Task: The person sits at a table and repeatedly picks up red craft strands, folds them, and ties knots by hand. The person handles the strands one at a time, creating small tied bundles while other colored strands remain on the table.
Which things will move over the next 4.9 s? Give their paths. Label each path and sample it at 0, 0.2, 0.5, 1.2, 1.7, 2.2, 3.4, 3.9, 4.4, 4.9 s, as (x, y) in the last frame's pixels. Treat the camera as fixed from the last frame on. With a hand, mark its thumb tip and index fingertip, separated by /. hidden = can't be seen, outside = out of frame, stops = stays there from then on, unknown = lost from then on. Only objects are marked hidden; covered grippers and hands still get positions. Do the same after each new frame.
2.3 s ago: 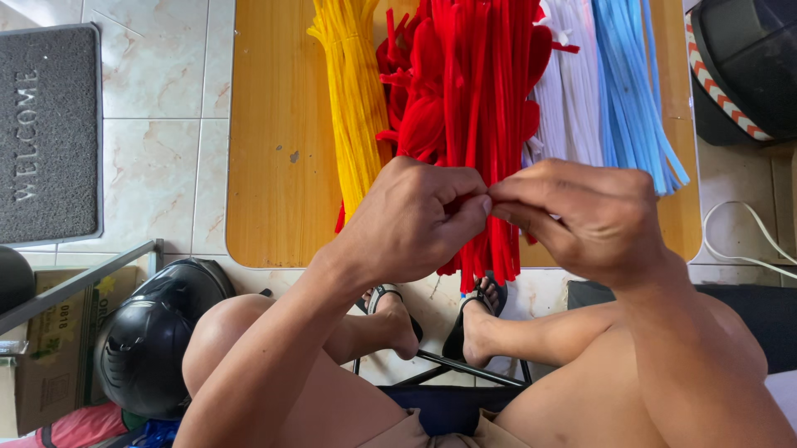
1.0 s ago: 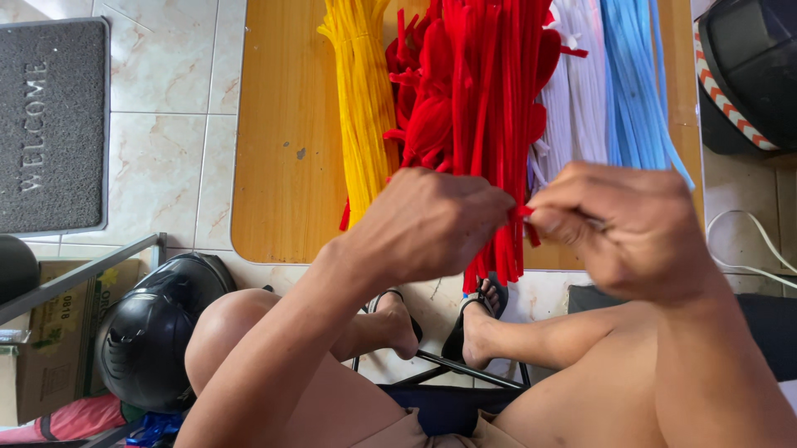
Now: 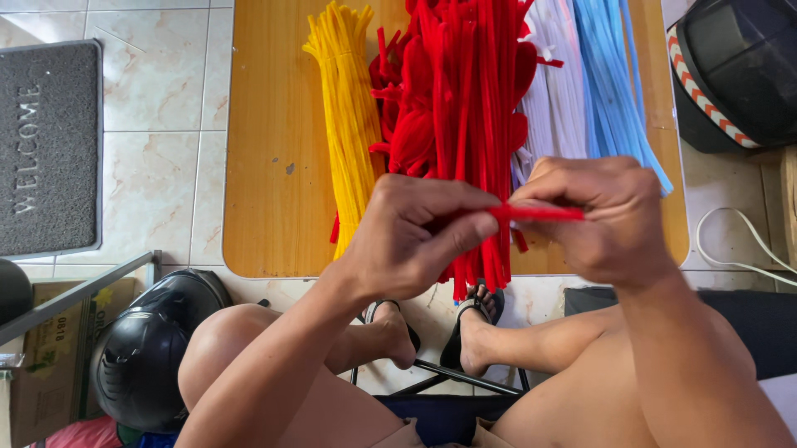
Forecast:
red pipe cleaner bundle: (496, 214) (476, 181) (475, 198) (482, 207) (465, 210) (438, 182) (474, 177) (470, 176) (388, 126) (371, 132)
left hand: (495, 222)/(507, 215) (475, 185)/(479, 172) (480, 199)/(486, 207) (474, 210)/(470, 222) (474, 211)/(467, 237) (475, 191)/(465, 138) (450, 193)/(479, 175) (449, 194)/(456, 190) (397, 140)/(386, 134) (394, 143)/(384, 130)
right hand: (502, 211)/(511, 219) (494, 194)/(500, 205) (503, 186)/(511, 173) (495, 204)/(495, 228) (488, 211)/(488, 203) (497, 187)/(499, 215) (486, 194)/(474, 184) (475, 193)/(470, 205) (497, 159)/(497, 165) (499, 159)/(503, 171)

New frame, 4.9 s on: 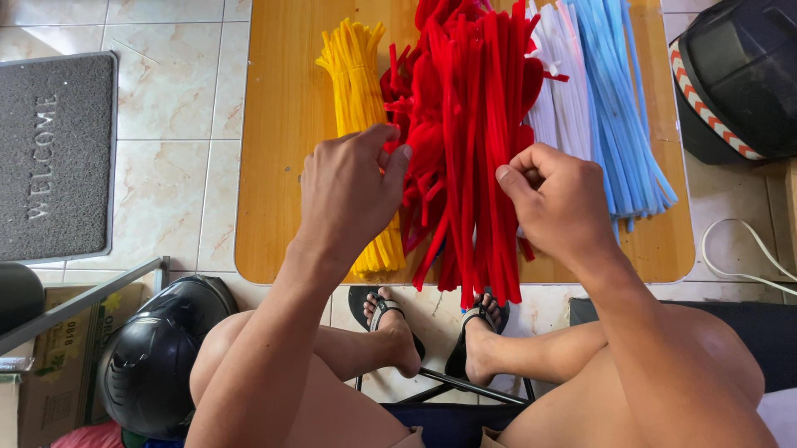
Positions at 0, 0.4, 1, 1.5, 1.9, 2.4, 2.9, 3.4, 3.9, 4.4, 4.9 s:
red pipe cleaner: hidden hidden (464, 175) (493, 145) (466, 163) (470, 177) (471, 200) (619, 116) (472, 208) (476, 157) (504, 161)
left hand: (405, 152)/(395, 140) (458, 195)/(449, 190) (449, 185)/(452, 192) (457, 180)/(443, 149) (465, 177)/(459, 163) (466, 188)/(462, 183) (456, 197)/(472, 186) (458, 182)/(432, 195) (366, 102)/(385, 97) (479, 178)/(474, 182) (448, 147)/(448, 147)
right hand: (506, 169)/(511, 180) (502, 172)/(509, 168) (459, 198)/(457, 192) (498, 158)/(495, 154) (463, 202)/(468, 201) (458, 222)/(467, 203) (477, 206)/(476, 212) (618, 125)/(635, 135) (523, 232)/(497, 237) (509, 179)/(502, 177) (483, 202)/(479, 207)

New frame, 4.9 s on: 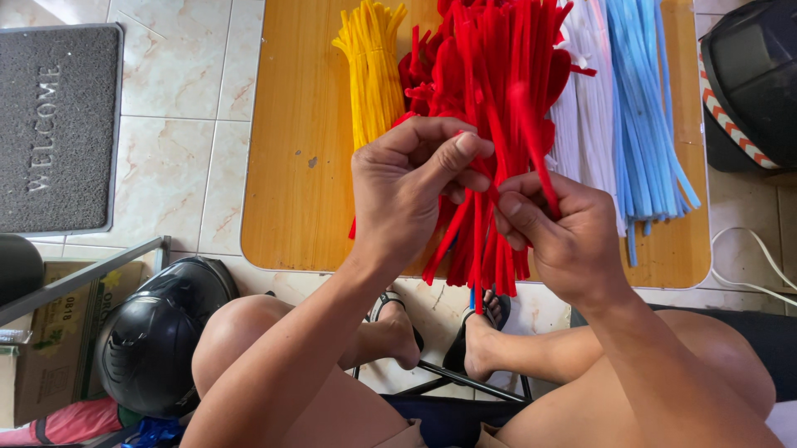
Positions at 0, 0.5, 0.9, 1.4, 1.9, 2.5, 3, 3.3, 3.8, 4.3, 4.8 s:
red pipe cleaner: (529, 156) (519, 217) (508, 173) (492, 176) (458, 152) (479, 135) (533, 205) (531, 196) (490, 195) (474, 185) (430, 180)
left hand: (474, 137)/(472, 138) (495, 155)/(499, 158) (489, 152)/(494, 144) (491, 157)/(492, 158) (424, 106)/(431, 96) (493, 158)/(501, 149) (527, 243)/(479, 255) (512, 219)/(458, 239) (483, 158)/(487, 172) (466, 135)/(480, 160) (425, 110)/(430, 151)
right hand: (503, 197)/(498, 202) (524, 179)/(509, 175) (523, 194)/(513, 162) (511, 209)/(497, 187) (511, 202)/(469, 208) (516, 206)/(507, 189) (535, 184)/(534, 198) (551, 188)/(544, 186) (498, 199)/(500, 208) (515, 180)/(496, 182) (488, 194)/(493, 214)

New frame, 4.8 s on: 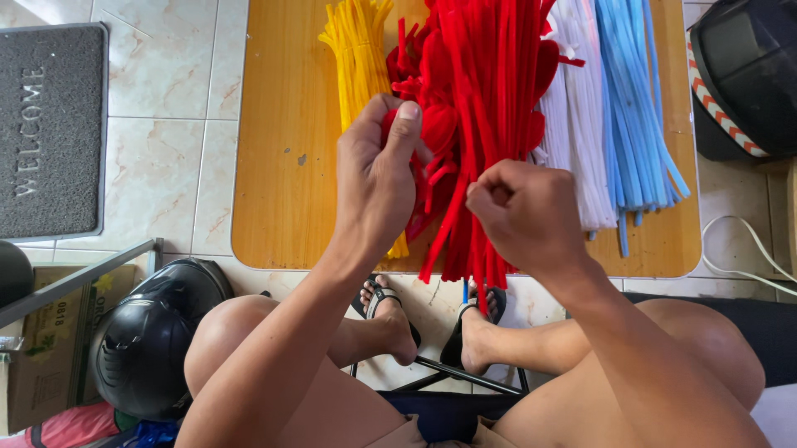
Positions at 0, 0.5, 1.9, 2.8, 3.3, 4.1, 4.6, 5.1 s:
red pipe cleaner: (417, 174) hidden hidden (444, 170) (436, 159) (487, 170) (485, 170) (470, 172)
red pipe cleaner: (474, 180) (450, 190) (453, 144) (506, 161) (481, 181) (522, 169) (492, 188) (476, 179)
left hand: (409, 103)/(416, 144) (380, 84)/(401, 115) (454, 126)/(452, 151) (484, 164)/(481, 187) (476, 144)/(481, 155) (472, 159)/(481, 134) (494, 170)/(489, 142) (456, 178)/(455, 165)
right hand: (477, 187)/(482, 207) (475, 232)/(473, 220) (490, 199)/(468, 207) (537, 166)/(533, 166) (486, 195)/(493, 199) (533, 178)/(524, 166) (489, 189)/(490, 193) (484, 194)/(488, 185)

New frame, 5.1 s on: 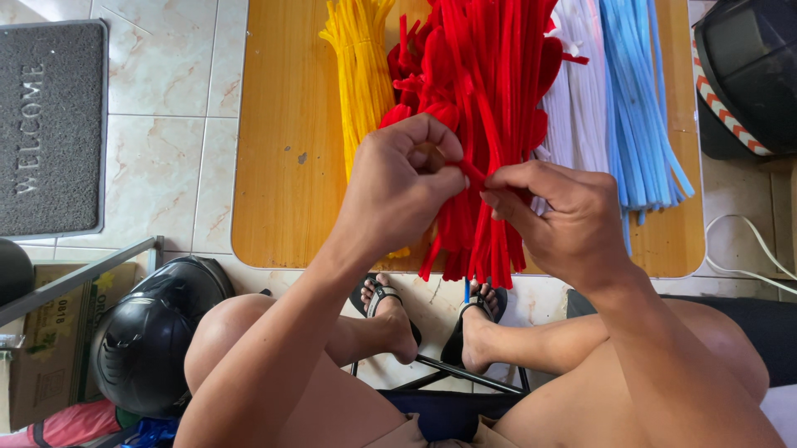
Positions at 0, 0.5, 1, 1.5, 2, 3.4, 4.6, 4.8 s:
red pipe cleaner: (471, 172) (459, 141) (450, 169) (454, 201) (457, 160) (485, 146) (473, 225) (484, 218)
red pipe cleaner: (477, 178) (465, 145) hidden hidden hidden hidden hidden hidden
red pipe cleaner: hidden hidden hidden (498, 161) (560, 95) (427, 114) (569, 141) (574, 139)
left hand: (457, 177)/(456, 165) (420, 130)/(436, 118) (423, 155)/(451, 134) (459, 174)/(466, 180) (435, 153)/(452, 123) (451, 130)/(450, 101) (507, 189)/(521, 189) (502, 179)/(513, 202)
right hand: (485, 194)/(489, 184) (492, 166)/(508, 177) (486, 168)/(499, 177) (489, 183)/(500, 194) (555, 147)/(563, 143) (493, 171)/(484, 161) (560, 159)/(537, 157) (568, 158)/(547, 151)

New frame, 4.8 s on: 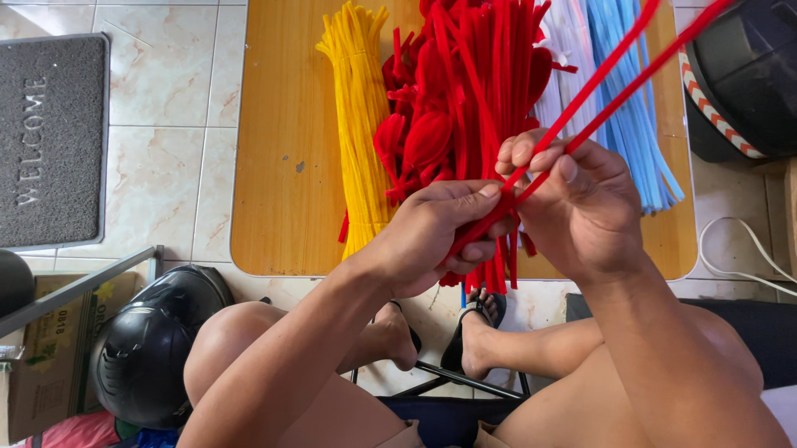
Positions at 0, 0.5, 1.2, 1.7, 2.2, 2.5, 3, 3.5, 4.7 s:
red pipe cleaner: (479, 227) (503, 217) (472, 242) (494, 203) (475, 253) (477, 209) (485, 179) (486, 180) (498, 190)
red pipe cleaner: (567, 149) (581, 144) (568, 204) (524, 166) (519, 197) (497, 167) (489, 149) (442, 131) (484, 147)
left hand: (497, 188)/(509, 211) (505, 187)/(531, 231) (499, 219)/(509, 255) (490, 200)/(468, 216) (506, 240)/(485, 255) (493, 205)/(488, 207) (490, 182)/(485, 171) (467, 164)/(457, 190) (495, 185)/(484, 196)
right hand: (560, 168)/(540, 161) (580, 159)/(554, 164) (523, 234)/(513, 216) (506, 185)/(508, 198) (502, 219)/(506, 232) (501, 184)/(499, 184) (486, 203)/(484, 202) (489, 209)/(485, 178) (477, 214)/(463, 188)

